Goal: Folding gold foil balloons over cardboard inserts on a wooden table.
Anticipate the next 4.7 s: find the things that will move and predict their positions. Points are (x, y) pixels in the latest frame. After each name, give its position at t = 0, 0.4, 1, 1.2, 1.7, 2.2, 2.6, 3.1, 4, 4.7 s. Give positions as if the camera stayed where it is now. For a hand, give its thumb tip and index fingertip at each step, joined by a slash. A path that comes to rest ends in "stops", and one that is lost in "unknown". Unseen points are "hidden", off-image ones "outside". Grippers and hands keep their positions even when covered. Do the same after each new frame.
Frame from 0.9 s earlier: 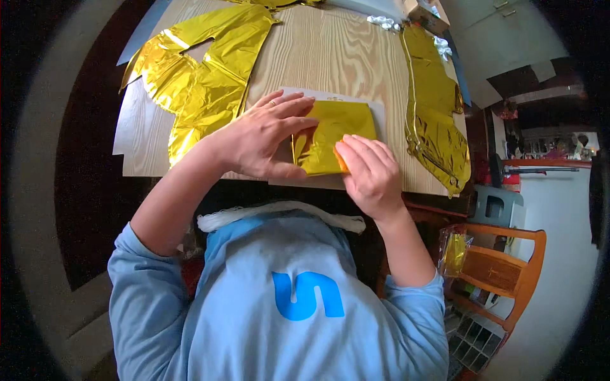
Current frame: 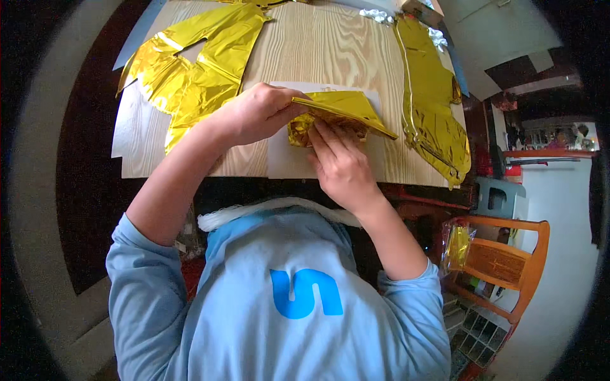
folded gold foil balloon: (334, 116) (331, 116) (335, 101) (335, 102) (337, 108) (343, 132) (331, 141) (326, 127) (315, 116) (319, 118)
left hand: (299, 110)/(302, 103) (300, 103)/(288, 105) (296, 85)/(295, 88) (302, 86)/(293, 94) (308, 93)/(298, 104) (294, 134)/(317, 118) (288, 152)/(316, 126) (313, 139)/(306, 91) (274, 76)/(276, 61) (294, 85)/(293, 74)
right hand: (313, 156)/(313, 131) (332, 160)/(350, 125) (351, 140)/(352, 131) (345, 128)/(355, 117) (344, 148)/(359, 148) (312, 182)/(315, 157) (354, 145)/(360, 114) (331, 114)/(346, 83) (324, 111)/(333, 77) (319, 109)/(327, 76)

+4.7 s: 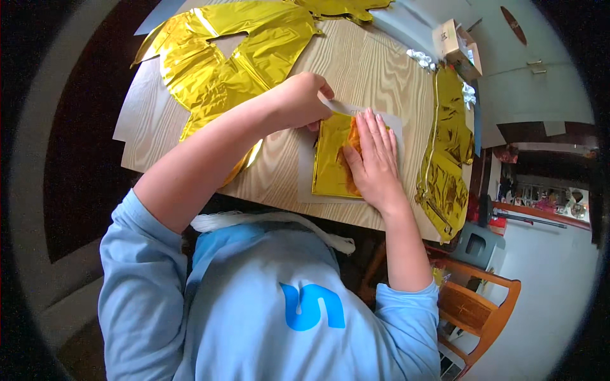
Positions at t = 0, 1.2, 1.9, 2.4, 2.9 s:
left hand: (328, 115)/(328, 100) (338, 179)/(335, 123) (349, 171)/(342, 120) (341, 168)/(346, 124) (343, 170)/(348, 123)
right hand: (347, 147)/(362, 114) (348, 140)/(367, 109) (385, 147)/(394, 122) (401, 177)/(398, 180) (372, 194)/(361, 199)

